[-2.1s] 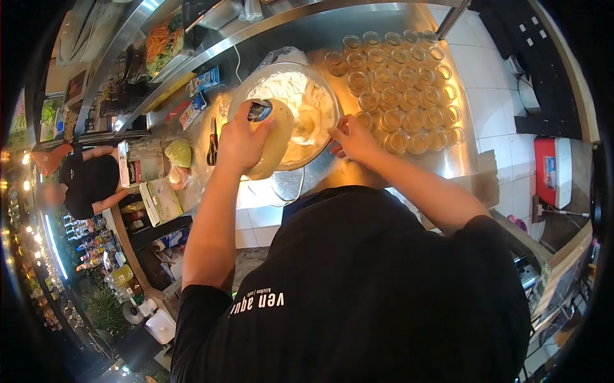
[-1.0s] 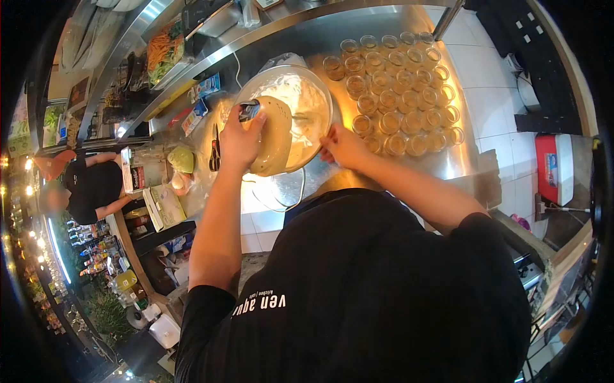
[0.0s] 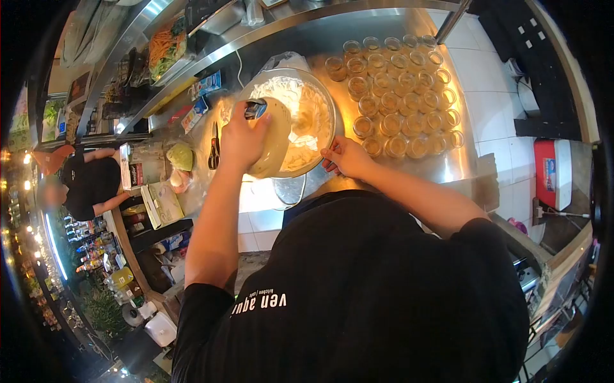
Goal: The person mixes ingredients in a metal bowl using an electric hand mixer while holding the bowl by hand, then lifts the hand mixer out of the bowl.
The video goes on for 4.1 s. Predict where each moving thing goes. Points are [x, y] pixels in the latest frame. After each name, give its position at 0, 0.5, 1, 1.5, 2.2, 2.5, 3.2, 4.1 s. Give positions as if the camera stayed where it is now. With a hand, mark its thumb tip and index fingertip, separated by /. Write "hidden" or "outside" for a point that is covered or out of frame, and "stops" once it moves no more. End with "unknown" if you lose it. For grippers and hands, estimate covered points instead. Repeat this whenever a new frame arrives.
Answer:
cream-yellow electric hand mixer: [264, 134] [266, 142] [268, 138] [262, 146] [246, 156] [245, 150] [235, 175] [247, 153]
large metal mixing bowl: [284, 123] [284, 123] [284, 122] [284, 123] [267, 144] [266, 143] [267, 142] [272, 138]
left hand: [269, 116]/[247, 104] [271, 119]/[252, 109] [274, 119]/[255, 108] [269, 130]/[250, 116] [250, 139]/[233, 127] [250, 130]/[232, 121] [242, 171]/[226, 155] [254, 138]/[237, 121]
right hand: [322, 150]/[329, 153] [322, 150]/[328, 153] [322, 151]/[328, 154] [325, 142]/[333, 142] [311, 151]/[317, 142] [312, 152]/[319, 144] [316, 144]/[319, 135] [316, 146]/[325, 141]

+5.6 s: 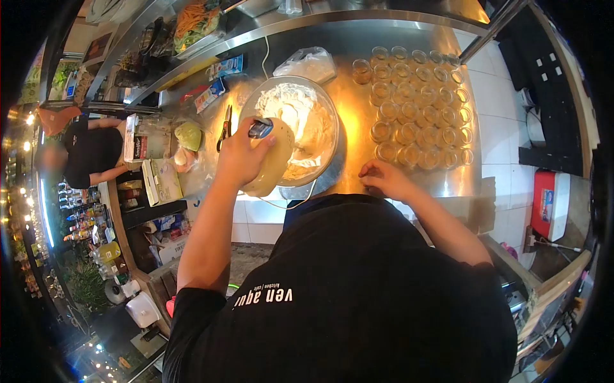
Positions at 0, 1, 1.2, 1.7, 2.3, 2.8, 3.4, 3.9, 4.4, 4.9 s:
cream-yellow electric hand mixer: [266, 151] [243, 140] [256, 123] [234, 134] [284, 127] [286, 123] [270, 133] [269, 135] [274, 139] [277, 135]
large metal mixing bowl: [289, 131] [286, 140] [291, 139] [292, 139] [292, 140] [300, 139] stops
left hand: [272, 137]/[254, 121] [254, 140]/[246, 115] [265, 129]/[263, 100] [242, 141]/[243, 113] [296, 136]/[296, 106] [300, 131]/[298, 103] [284, 140]/[283, 113] [283, 142]/[283, 115] [291, 137]/[284, 107] [292, 133]/[287, 103]
right hand: [362, 180]/[363, 175] [332, 145]/[337, 143] [346, 144]/[349, 142] [349, 156]/[351, 155] [347, 160]/[351, 160] [346, 159]/[351, 161] [346, 160]/[350, 162] [346, 159]/[351, 161] [343, 159]/[348, 157] [345, 157]/[350, 156]

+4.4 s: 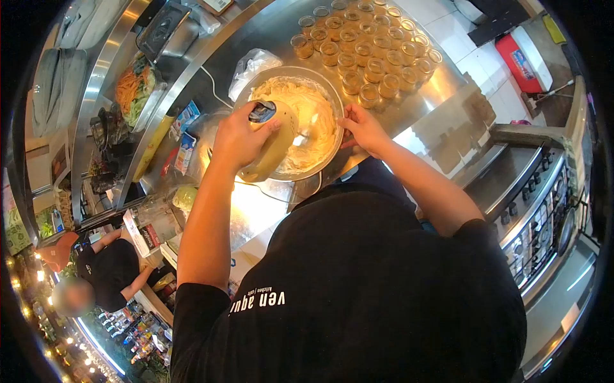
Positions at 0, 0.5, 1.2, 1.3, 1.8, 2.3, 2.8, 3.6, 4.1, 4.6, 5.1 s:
cream-yellow electric hand mixer: [266, 136] [267, 131] [264, 127] [263, 132] [262, 131] [240, 140] [226, 168] [230, 151] [240, 127] [257, 139] [264, 151]
large metal mixing bowl: [288, 123] [288, 122] [290, 122] [290, 121] [289, 122] [287, 121] [267, 130] [286, 112] [281, 120] [280, 121] [280, 125]
left hand: [279, 123]/[257, 105] [279, 119]/[258, 100] [279, 115]/[260, 99] [279, 124]/[262, 101] [278, 126]/[265, 101] [256, 141]/[249, 114] [236, 162]/[223, 141] [246, 149]/[232, 126] [250, 118]/[232, 99] [261, 122]/[235, 122] [264, 129]/[239, 135]
right hand: [337, 120]/[340, 117] [338, 118]/[341, 115] [339, 108]/[344, 106] [339, 108]/[343, 106] [338, 96]/[343, 92] [335, 125]/[337, 122] [312, 127]/[318, 125] [337, 111]/[336, 109] [329, 132]/[333, 133] [327, 115]/[334, 117] [325, 112]/[333, 119]

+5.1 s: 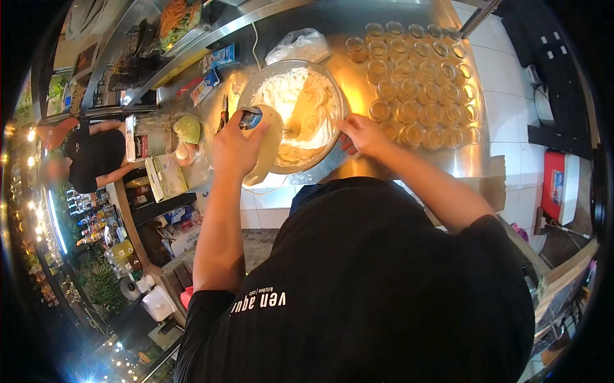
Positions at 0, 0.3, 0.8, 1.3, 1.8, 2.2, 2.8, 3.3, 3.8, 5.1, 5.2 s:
cream-yellow electric hand mixer: [257, 140] [259, 134] [267, 138] [275, 130] [271, 120] [274, 121] [276, 129] [277, 119] [268, 121] [269, 112] [269, 112]
large metal mixing bowl: [290, 117] [290, 117] [290, 118] [290, 117] [290, 114] [290, 115] [290, 114] [290, 113] [289, 109] [289, 101] [289, 102]
left hand: [266, 122]/[244, 114] [267, 119]/[245, 110] [276, 123]/[254, 111] [287, 118]/[265, 105] [282, 107]/[258, 96] [283, 108]/[260, 101] [287, 114]/[263, 100] [288, 105]/[263, 95] [273, 103]/[248, 98] [269, 89]/[249, 88] [268, 89]/[250, 89]
right hand: [335, 127]/[340, 137] [335, 128]/[341, 132] [335, 129]/[341, 135] [336, 129]/[342, 135] [332, 137]/[340, 141] [331, 139]/[339, 143] [330, 142]/[340, 148] [326, 148]/[333, 154] [336, 130]/[341, 134] [330, 127]/[337, 126] [330, 127]/[337, 126]

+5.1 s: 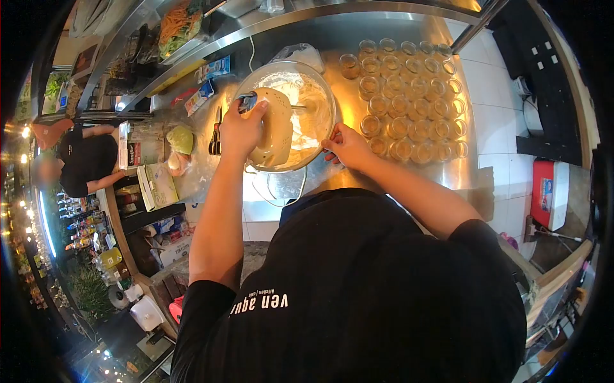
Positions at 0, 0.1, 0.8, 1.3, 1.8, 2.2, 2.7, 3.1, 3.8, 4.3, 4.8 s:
cream-yellow electric hand mixer: [264, 125] [264, 125] [275, 115] [271, 116] [273, 112] [273, 111] [274, 111] [275, 110] [273, 113] [266, 124] [267, 128]
left hand: [265, 104]/[245, 101] [264, 103]/[246, 102] [284, 124]/[281, 94] [282, 121]/[277, 92] [284, 117]/[280, 89] [285, 115]/[280, 87] [286, 115]/[281, 88] [287, 114]/[282, 87] [286, 113]/[279, 89] [278, 125]/[270, 98] [280, 125]/[268, 101]
right hand: [323, 142]/[329, 141] [322, 142]/[329, 141] [333, 127]/[337, 123] [331, 127]/[336, 124] [331, 127]/[337, 123] [330, 127]/[336, 124] [330, 126]/[335, 124] [330, 126]/[336, 124] [331, 126]/[336, 124] [330, 133]/[335, 132] [333, 132]/[337, 133]

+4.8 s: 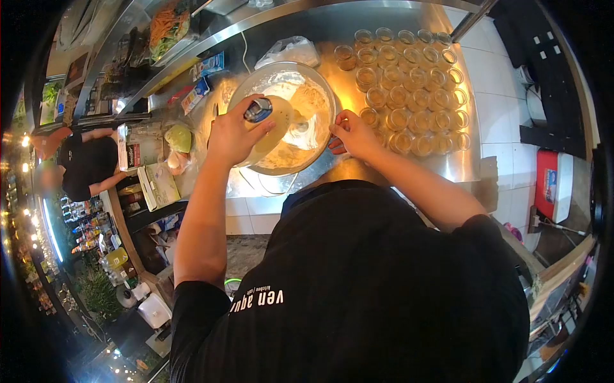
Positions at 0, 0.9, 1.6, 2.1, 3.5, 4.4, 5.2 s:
left hand: [273, 123]/[260, 99] [271, 104]/[248, 91] [273, 104]/[252, 90] [274, 105]/[255, 89] [266, 129]/[254, 105] [260, 137]/[257, 107] [274, 133]/[267, 105]
right hand: [329, 127]/[334, 127] [325, 136]/[330, 138] [327, 135]/[332, 137] [328, 134]/[334, 136] [328, 147]/[333, 152] stops

